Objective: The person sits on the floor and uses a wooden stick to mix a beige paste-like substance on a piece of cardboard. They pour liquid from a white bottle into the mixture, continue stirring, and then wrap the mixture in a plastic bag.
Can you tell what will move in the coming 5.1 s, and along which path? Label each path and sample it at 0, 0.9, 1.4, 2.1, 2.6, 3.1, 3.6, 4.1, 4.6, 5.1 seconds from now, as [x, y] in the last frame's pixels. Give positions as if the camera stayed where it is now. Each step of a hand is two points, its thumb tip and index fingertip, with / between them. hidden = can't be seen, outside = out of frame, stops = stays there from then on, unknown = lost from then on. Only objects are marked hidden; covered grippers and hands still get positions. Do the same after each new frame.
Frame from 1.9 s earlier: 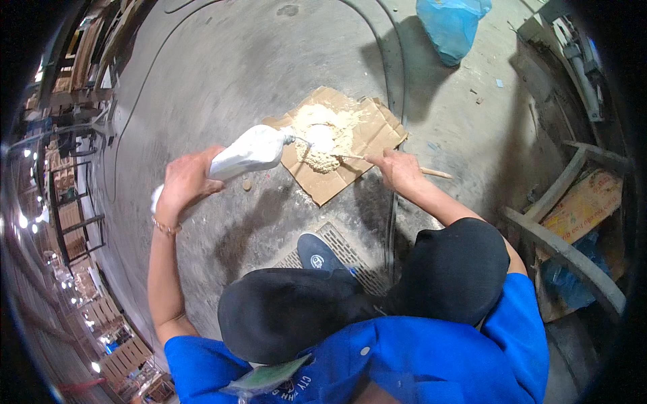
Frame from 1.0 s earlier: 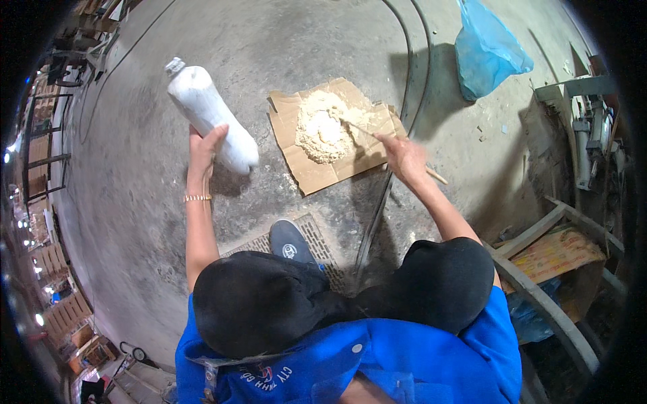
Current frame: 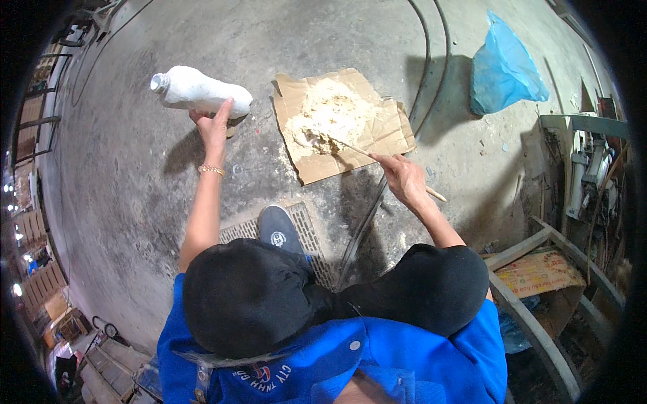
wooden stirring stick: [384, 165] [401, 158] [390, 167] [387, 167] [395, 155] [401, 161] [379, 163] [404, 161] [374, 170] [395, 132]
left hand: [231, 98]/[203, 95] [331, 142]/[319, 122] [303, 155]/[299, 136] [299, 156]/[297, 140] [300, 154]/[298, 138] [298, 155]/[295, 140] [296, 156]/[293, 141] [300, 154]/[298, 140] stops
right hand: [388, 164]/[377, 154] [402, 156]/[388, 146] [392, 166]/[384, 160] [390, 167]/[379, 159] [398, 155]/[393, 144] [404, 164]/[395, 153] [380, 164]/[373, 157] [410, 172]/[407, 160] [374, 170]/[365, 159] [388, 129]/[379, 122]

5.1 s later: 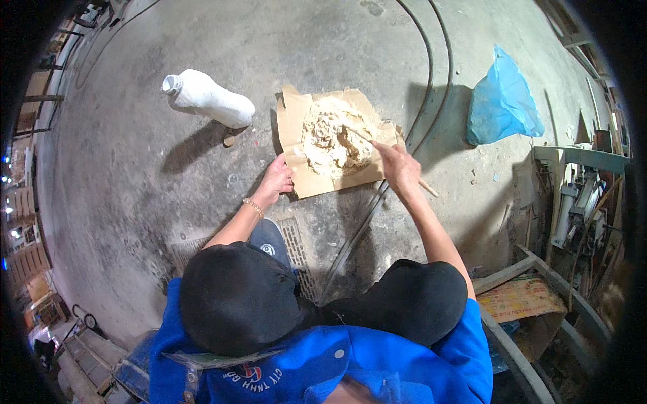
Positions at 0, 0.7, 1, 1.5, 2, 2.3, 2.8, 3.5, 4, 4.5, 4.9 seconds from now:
wooden stirring stick: [389, 157] [399, 154] [385, 125] [388, 173] [378, 137] [382, 156] [378, 152] [392, 160] [397, 173] [368, 174] [396, 179]
right hand: [383, 153]/[375, 145] [398, 154]/[389, 146] [387, 128]/[379, 119] [388, 172]/[378, 165] [375, 138]/[361, 132] [381, 157]/[367, 151] [381, 160]/[374, 148] [391, 162]/[383, 151] [396, 175]/[389, 166] [366, 176]/[357, 168] [402, 188]/[395, 179]

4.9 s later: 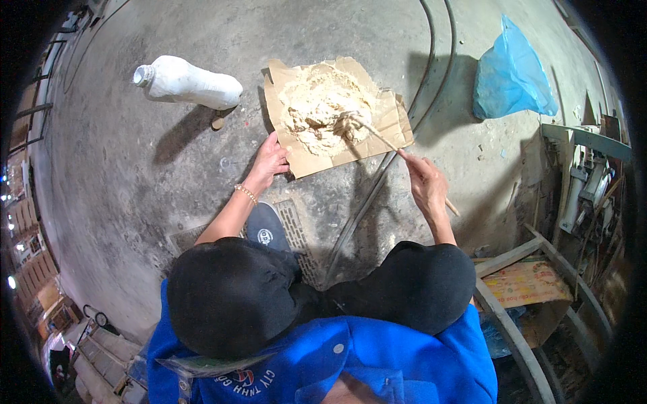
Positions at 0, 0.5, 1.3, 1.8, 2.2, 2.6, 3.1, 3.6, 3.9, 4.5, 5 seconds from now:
wooden stirring stick: [403, 155] [363, 160] [376, 139] [402, 150] [373, 155] [402, 158] [375, 153] [398, 144] [375, 163] [378, 153] [395, 159]
cardboard sheet with beige paste: [334, 115] [334, 115] [335, 115] [334, 117] [333, 116] [335, 115] [334, 116] [333, 116] [335, 116] [335, 116] [353, 114]
left hand: [292, 148]/[289, 130] [290, 146]/[288, 129] [290, 146]/[289, 130] [290, 148]/[289, 131] [289, 148]/[289, 130] [290, 147]/[290, 130] [290, 146]/[290, 130] [289, 147]/[289, 131] [289, 146]/[289, 130] [287, 146]/[288, 129] [322, 138]/[317, 121]
right hand: [410, 165]/[403, 155] [362, 161]/[354, 150] [376, 141]/[368, 134] [407, 152]/[401, 145] [376, 157]/[368, 148] [404, 161]/[398, 153] [376, 154]/[368, 144] [396, 144]/[390, 137] [376, 161]/[367, 153] [378, 153]/[372, 144] [389, 153]/[385, 149]

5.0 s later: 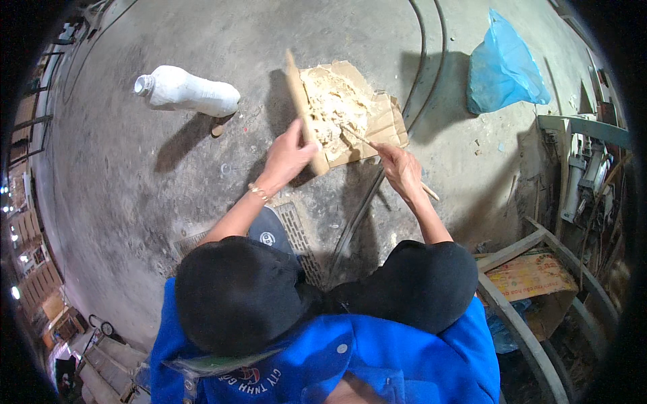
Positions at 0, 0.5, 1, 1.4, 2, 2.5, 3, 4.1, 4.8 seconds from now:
wooden stirring stick: [388, 157] [393, 152] [393, 157] [390, 148] [391, 150] [391, 154] [402, 167] [391, 107] [396, 135]
cardboard sheet with beige paste: [343, 115] [325, 122] [340, 125] [314, 114] [317, 117] [318, 113] [338, 131] [324, 114] [324, 110]
left hand: [313, 141]/[308, 124] [256, 117]/[262, 115] [288, 142]/[295, 125] [262, 138]/[264, 133] [275, 87]/[273, 83] [280, 61]/[277, 65] [322, 94]/[314, 90] [266, 130]/[263, 121] [269, 130]/[264, 123]
right hand: [382, 152]/[377, 147] [388, 151]/[379, 144] [386, 153]/[377, 146] [383, 146]/[371, 138] [386, 150]/[376, 142] [386, 153]/[372, 144] [394, 166]/[382, 156] [394, 109]/[386, 101] [391, 134]/[385, 124]

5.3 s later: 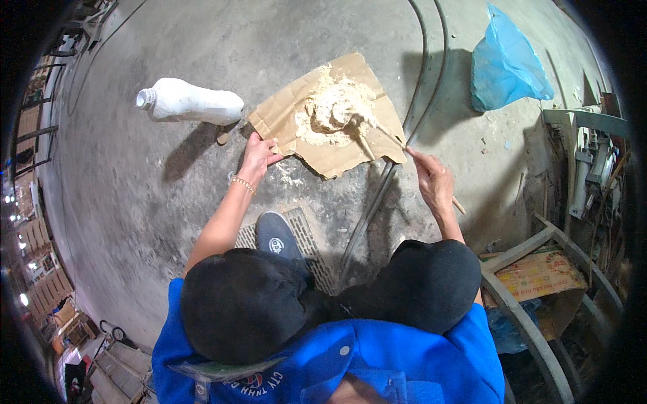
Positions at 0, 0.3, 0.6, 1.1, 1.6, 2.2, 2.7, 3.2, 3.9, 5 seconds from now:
wooden stirring stick: [412, 156] [380, 153] [385, 160] [379, 151] [415, 136] [374, 151] [411, 154] [374, 163] [398, 151] [397, 127]
left hand: [277, 137]/[272, 128] [277, 137]/[271, 127] [281, 136]/[275, 127] [280, 136]/[275, 126] [279, 136]/[275, 127] [278, 137]/[275, 127] [278, 137]/[273, 128] [280, 136]/[275, 126] [287, 132]/[280, 122] [278, 110]/[275, 109]
right hand: [415, 161]/[408, 152] [376, 152]/[370, 140] [384, 159]/[377, 151] [380, 150]/[373, 142] [412, 141]/[406, 130] [377, 155]/[368, 146] [413, 157]/[408, 147] [379, 168]/[373, 160] [400, 153]/[392, 145] [408, 131]/[403, 125]

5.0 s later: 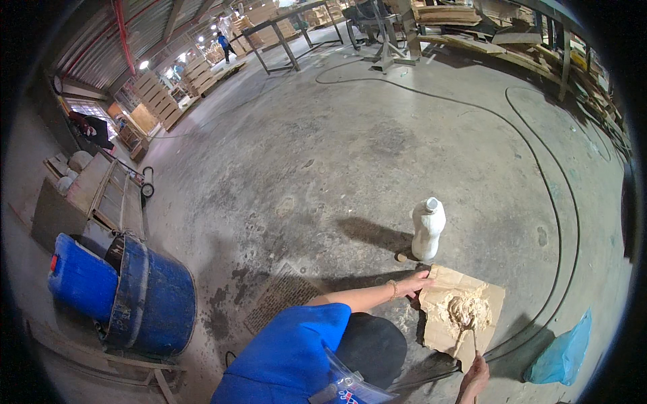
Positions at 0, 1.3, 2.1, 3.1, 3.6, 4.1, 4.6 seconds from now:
wooden stirring stick: [476, 351] [457, 367] [482, 357] [476, 369] [473, 368] [472, 367] [471, 354]
left hand: [439, 279]/[434, 275] [421, 309]/[431, 301] stops
right hand: [479, 359]/[480, 353] [457, 370]/[458, 360] [476, 369]/[477, 360] [471, 369]/[472, 359] [470, 370]/[472, 356] [468, 367]/[468, 356] [493, 359]/[498, 346]

